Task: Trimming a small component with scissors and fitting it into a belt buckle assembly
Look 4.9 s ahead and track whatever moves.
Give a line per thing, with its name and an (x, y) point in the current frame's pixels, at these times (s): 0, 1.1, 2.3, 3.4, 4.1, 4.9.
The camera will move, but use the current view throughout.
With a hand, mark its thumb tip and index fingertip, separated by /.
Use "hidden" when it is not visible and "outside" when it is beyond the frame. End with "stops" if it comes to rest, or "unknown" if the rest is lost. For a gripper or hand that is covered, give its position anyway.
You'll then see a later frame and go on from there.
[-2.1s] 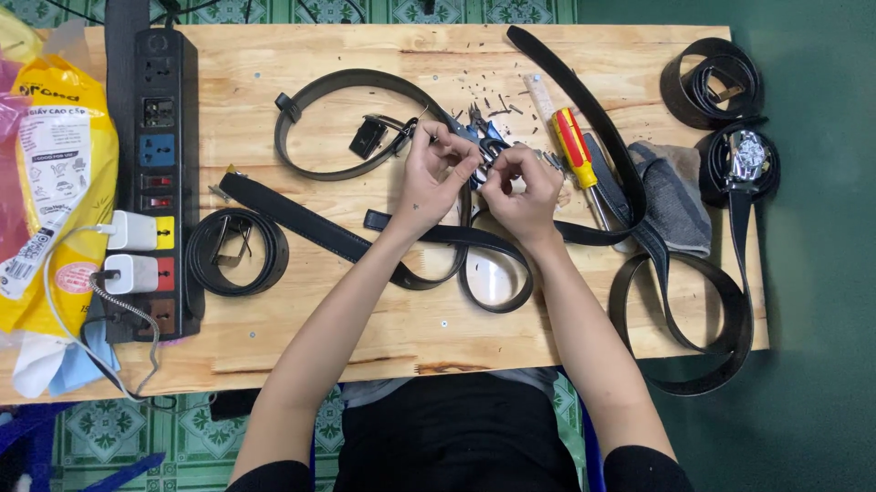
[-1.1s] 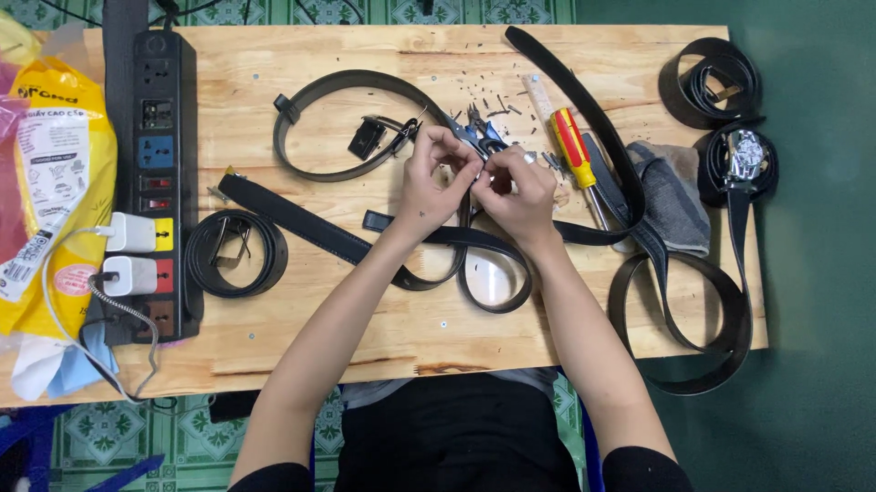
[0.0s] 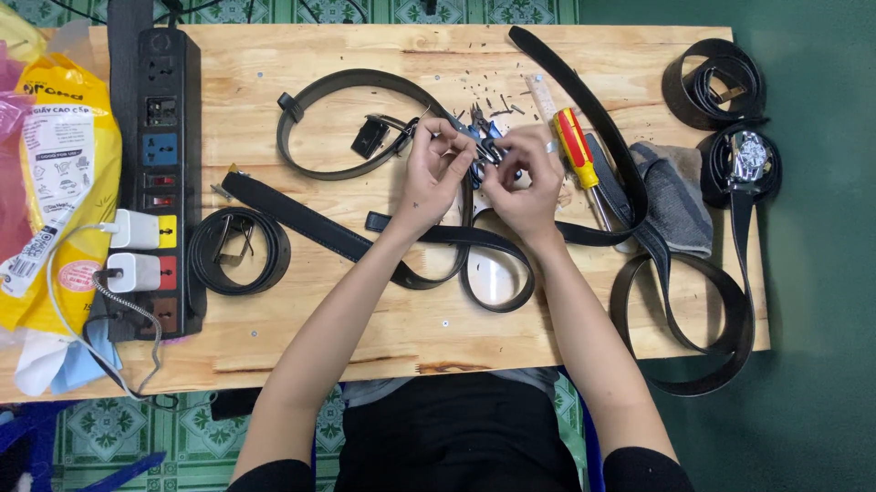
small thin metal component: (479, 152) (468, 154) (479, 152) (464, 141) (472, 145) (486, 146)
left hand: (470, 150)/(454, 134) (459, 144)/(443, 144) (474, 151)/(453, 136) (458, 142)/(427, 130) (464, 140)/(435, 126) (484, 154)/(482, 135)
right hand: (490, 158)/(499, 146) (474, 161)/(472, 169) (484, 152)/(483, 152) (507, 141)/(504, 141) (485, 156)/(486, 148) (497, 146)/(499, 134)

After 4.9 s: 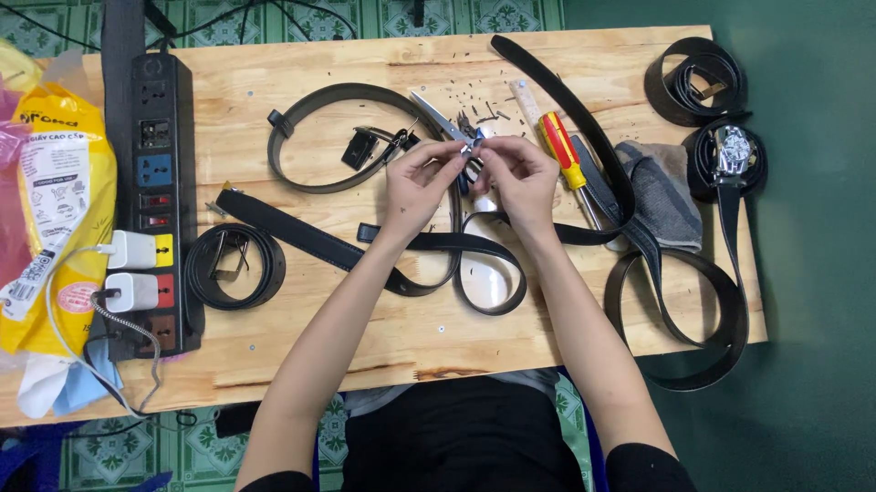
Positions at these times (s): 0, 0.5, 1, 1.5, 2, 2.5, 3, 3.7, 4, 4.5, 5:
small thin metal component: (471, 152) (473, 157) (469, 155) (464, 150) (469, 152) (473, 160) (477, 166) (482, 172) (483, 174) (477, 183) (470, 182)
left hand: (469, 160)/(466, 142) (472, 167)/(474, 149) (462, 160)/(463, 143) (461, 158)/(462, 139) (466, 161)/(467, 140) (472, 170)/(474, 152) (473, 171)/(478, 158) (476, 175)/(483, 170) (481, 178)/(484, 171) (478, 186)/(476, 189) (468, 180)/(462, 187)
right hand: (482, 152)/(484, 140) (475, 160)/(480, 159) (479, 154)/(487, 166) (494, 165)/(484, 167) (473, 160)/(481, 150) (474, 162)/(480, 157) (480, 165)/(484, 164) (484, 171)/(485, 172) (485, 176)/(485, 176) (480, 186)/(476, 185) (473, 181)/(474, 182)

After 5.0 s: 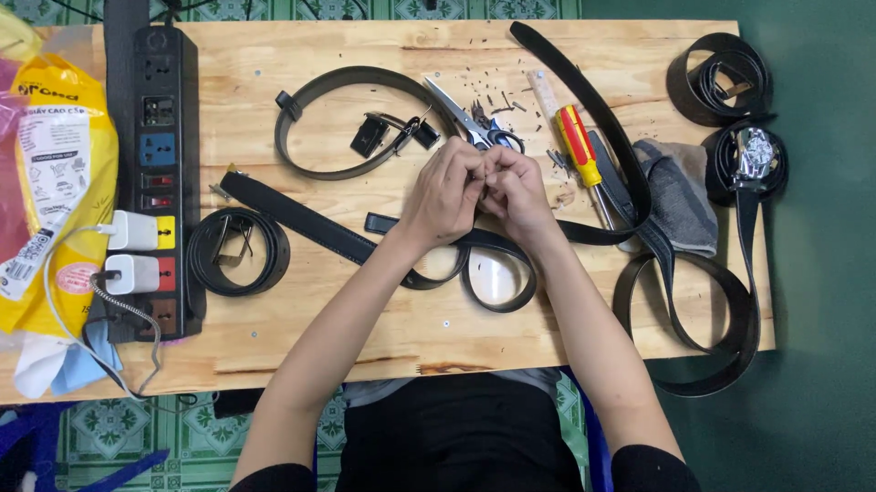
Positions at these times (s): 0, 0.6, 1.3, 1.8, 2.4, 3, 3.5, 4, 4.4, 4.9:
small thin metal component: (485, 176) (487, 171) (496, 160) (493, 156) (493, 158) (494, 160) (493, 151) (493, 156) (494, 160) (499, 166)
left hand: (485, 175)/(478, 182) (485, 168)/(481, 173) (491, 161)/(498, 154) (485, 154)/(493, 148) (487, 160)/(496, 153) (489, 160)/(496, 157) (484, 153)/(491, 143) (487, 156)/(496, 148) (489, 158)/(498, 151) (494, 164)/(500, 162)
right hand: (487, 176)/(488, 177) (485, 176)/(489, 167) (493, 160)/(498, 158) (495, 160)/(496, 159) (493, 159)/(496, 158) (494, 157)/(497, 158) (493, 156)/(497, 159) (496, 157)/(497, 159) (496, 158)/(498, 160) (499, 164)/(500, 167)

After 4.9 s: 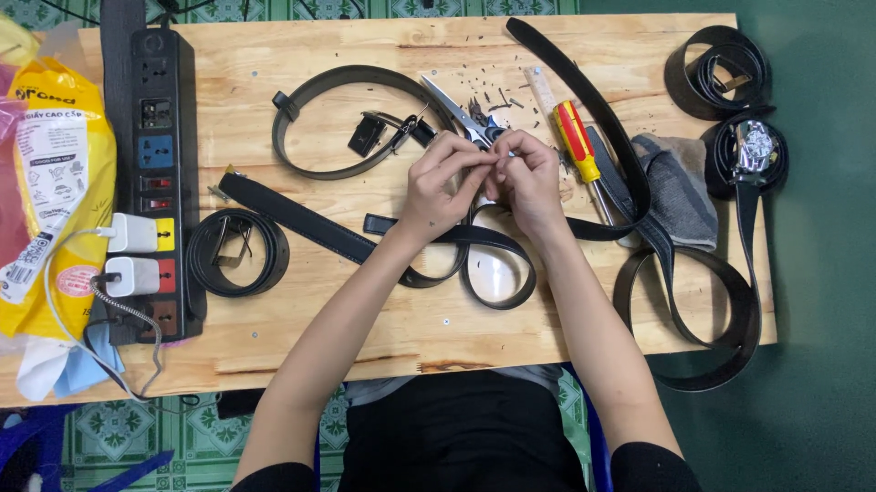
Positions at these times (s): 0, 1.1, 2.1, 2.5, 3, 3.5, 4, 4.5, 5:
small thin metal component: (495, 161) (489, 180) (488, 176) (484, 178) (491, 181) (484, 186) (475, 180) (468, 174) (471, 174)
left hand: (490, 160)/(496, 157) (490, 172)/(488, 175) (494, 169)/(491, 173) (484, 177)/(477, 178) (497, 177)/(492, 177) (488, 179)/(479, 186) (478, 178)/(469, 180) (467, 171)/(462, 176) (465, 168)/(462, 175)
right hand: (496, 159)/(497, 162) (490, 178)/(486, 176) (489, 171)/(491, 171) (488, 175)/(486, 173) (492, 176)/(488, 174) (484, 181)/(478, 181) (479, 176)/(475, 176) (484, 174)/(488, 176) (483, 173)/(482, 166)

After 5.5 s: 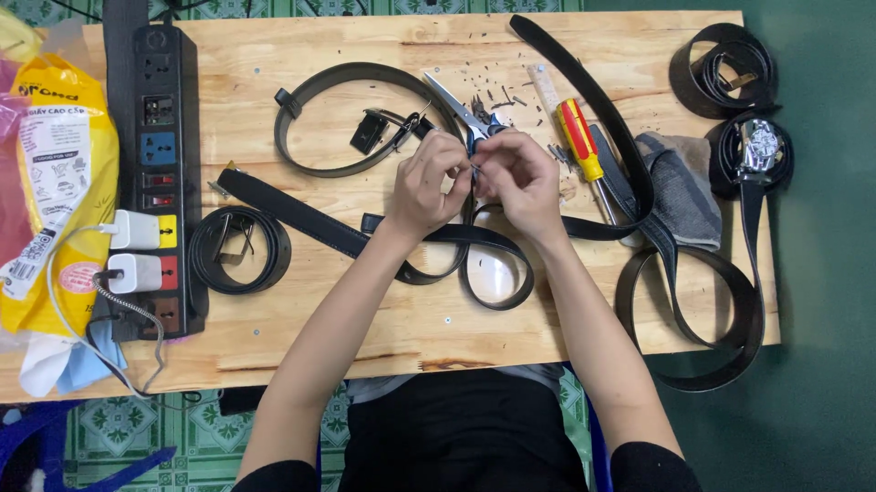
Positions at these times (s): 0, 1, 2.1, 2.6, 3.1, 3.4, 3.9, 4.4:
small thin metal component: (474, 165) (477, 152) (465, 166) (479, 144) (482, 147) (481, 149) (482, 147) (492, 140)
left hand: (471, 164)/(466, 170) (471, 149)/(473, 146) (436, 129)/(440, 130) (474, 144)/(473, 141) (475, 145)/(480, 138) (467, 143)/(469, 139) (464, 142)/(467, 138) (469, 145)/(463, 144)
right hand: (483, 158)/(483, 150) (476, 153)/(479, 146) (470, 164)/(468, 166) (491, 146)/(485, 140) (480, 155)/(494, 137) (483, 151)/(493, 137) (483, 153)/(491, 136) (495, 143)/(507, 133)

